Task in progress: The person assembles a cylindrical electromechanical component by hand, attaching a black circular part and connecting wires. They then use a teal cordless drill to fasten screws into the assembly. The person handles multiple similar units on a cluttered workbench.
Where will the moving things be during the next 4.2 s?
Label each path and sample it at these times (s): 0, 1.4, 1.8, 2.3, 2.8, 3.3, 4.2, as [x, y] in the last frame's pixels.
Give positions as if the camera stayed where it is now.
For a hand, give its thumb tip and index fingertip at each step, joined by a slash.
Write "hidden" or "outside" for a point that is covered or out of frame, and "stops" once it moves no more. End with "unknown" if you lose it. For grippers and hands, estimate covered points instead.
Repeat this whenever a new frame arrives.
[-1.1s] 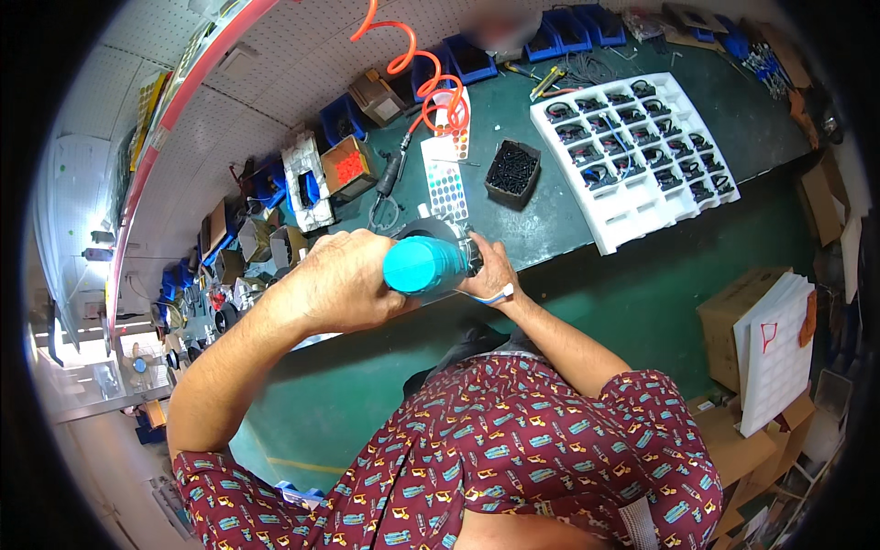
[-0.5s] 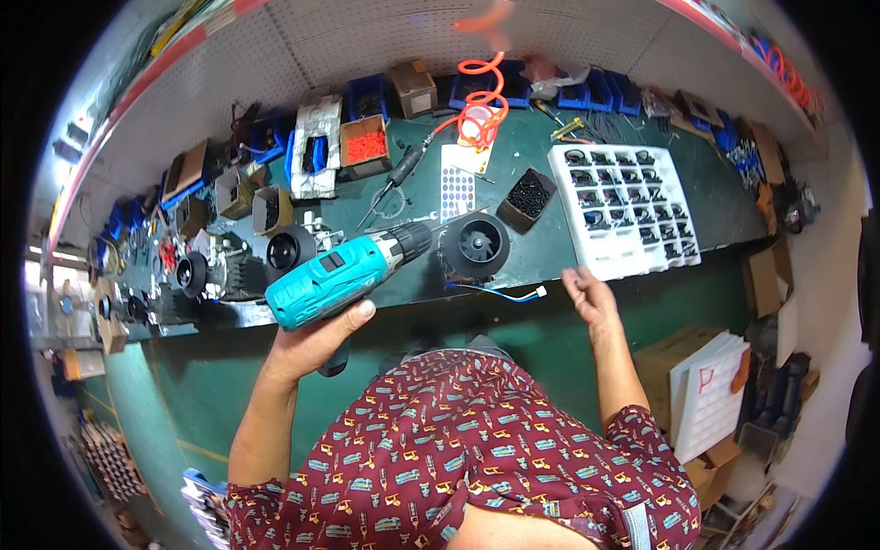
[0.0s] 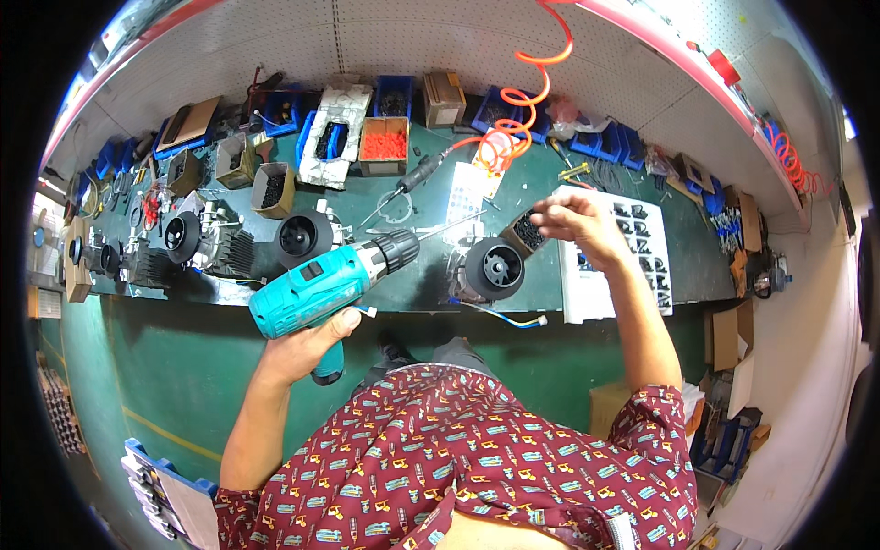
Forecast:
teal cordless drill: [325, 286] [355, 313] [344, 301] [372, 268] [451, 234] [437, 241] [402, 325]
small black screw: hidden [467, 221] [444, 246] hidden hidden hidden hidden
left hand: [355, 317]/[350, 297] [384, 329]/[371, 316] [372, 323]/[360, 299] [384, 306]/[364, 280] [426, 265]/[415, 251] [432, 287]/[420, 258] [436, 338]/[421, 326]
right hand: [551, 211]/[546, 207] [478, 205]/[467, 201] [449, 242]/[432, 234] [450, 232]/[436, 225] [444, 243]/[440, 251] [435, 248]/[432, 254] [524, 249]/[523, 228]

